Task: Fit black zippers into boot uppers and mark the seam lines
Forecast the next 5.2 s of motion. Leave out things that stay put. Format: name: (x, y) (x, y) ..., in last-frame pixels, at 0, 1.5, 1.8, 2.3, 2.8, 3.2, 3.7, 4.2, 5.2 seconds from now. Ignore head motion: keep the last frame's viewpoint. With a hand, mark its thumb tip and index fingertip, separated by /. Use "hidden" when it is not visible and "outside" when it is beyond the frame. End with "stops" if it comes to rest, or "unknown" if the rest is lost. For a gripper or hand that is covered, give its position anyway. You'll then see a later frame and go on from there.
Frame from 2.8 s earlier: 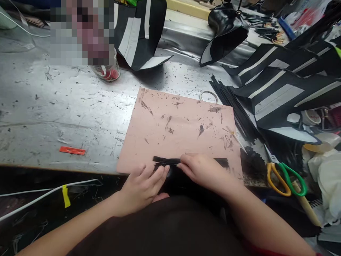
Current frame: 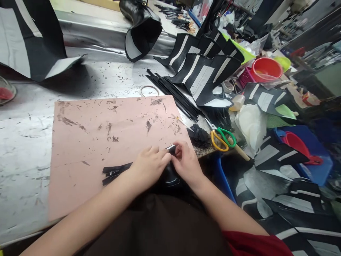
glossy black boot upper: (166, 181) (163, 185) (164, 184) (164, 180) (157, 175) (160, 183) (175, 200) (179, 207) (201, 255)
black zipper: (128, 169) (130, 168) (130, 168) (126, 171) (146, 160) (102, 196) (115, 212) (118, 211) hidden
scissors with yellow and green handles: (218, 134) (184, 175) (185, 178) (217, 137) (220, 141) stops
small black zipper offcut: hidden hidden (175, 136) (175, 136) (191, 132) hidden hidden hidden hidden
left hand: (160, 161)/(164, 160) (159, 165)/(168, 157) (158, 164)/(167, 157) (155, 162)/(168, 152) (150, 163)/(148, 154) (157, 169)/(158, 160) (178, 170)/(181, 165) (179, 178)/(180, 175) outside
right hand: (173, 155)/(172, 147) (176, 177)/(175, 170) (179, 177)/(177, 173) (218, 138)/(218, 132) (196, 131)/(192, 126) (193, 142)/(188, 134) (184, 163)/(182, 163) (188, 172)/(182, 176) unknown

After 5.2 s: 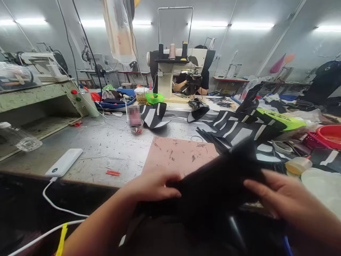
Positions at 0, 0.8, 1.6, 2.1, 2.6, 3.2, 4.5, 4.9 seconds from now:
glossy black boot upper: (216, 186) (184, 157) (184, 156) (182, 156) (185, 168) stops
left hand: (177, 191)/(178, 186) (166, 178)/(165, 177) (170, 176)/(171, 175) (168, 150)/(171, 150) (166, 188)/(168, 186) (165, 190)/(168, 186) (175, 187)/(180, 180) (178, 192)/(181, 183)

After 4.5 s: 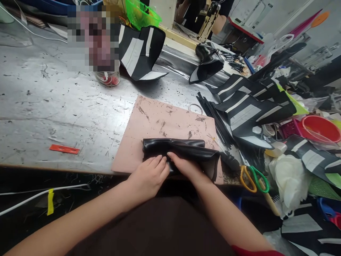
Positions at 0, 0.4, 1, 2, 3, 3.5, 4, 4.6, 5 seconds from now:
glossy black boot upper: (180, 153) (180, 151) (178, 151) (176, 147) (175, 147) (175, 143) (179, 151) (177, 147) (176, 147)
black zipper: hidden hidden (172, 157) (167, 155) (162, 158) (159, 158) (174, 158) (168, 159) (166, 159)
thin white and yellow marking pen: (214, 140) (214, 140) (214, 140) (214, 140) (212, 137) (212, 135) (240, 135) (184, 155) (182, 157)
left hand: (162, 174)/(168, 164) (165, 180)/(168, 167) (170, 180)/(172, 165) (182, 178)/(184, 160) (192, 181)/(190, 160) (191, 178)/(189, 160) (171, 186)/(174, 173) (171, 190)/(169, 169) (170, 189)/(169, 170)

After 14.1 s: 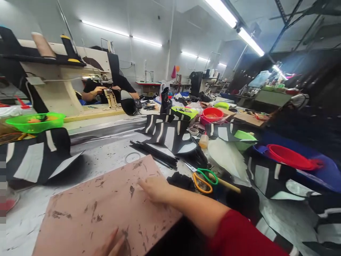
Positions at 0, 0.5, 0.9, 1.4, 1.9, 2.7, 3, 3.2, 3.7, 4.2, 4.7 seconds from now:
black zipper: hidden hidden hidden (181, 175) (182, 193) outside (130, 251) (130, 243) (135, 223) (133, 239) (135, 237)
right hand: (149, 194)/(140, 184) (187, 157)/(188, 158) unknown

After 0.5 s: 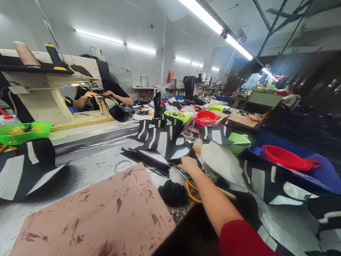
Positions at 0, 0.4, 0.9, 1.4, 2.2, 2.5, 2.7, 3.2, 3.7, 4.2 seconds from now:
black zipper: hidden hidden (167, 188) (171, 207) outside outside outside (118, 246) outside outside

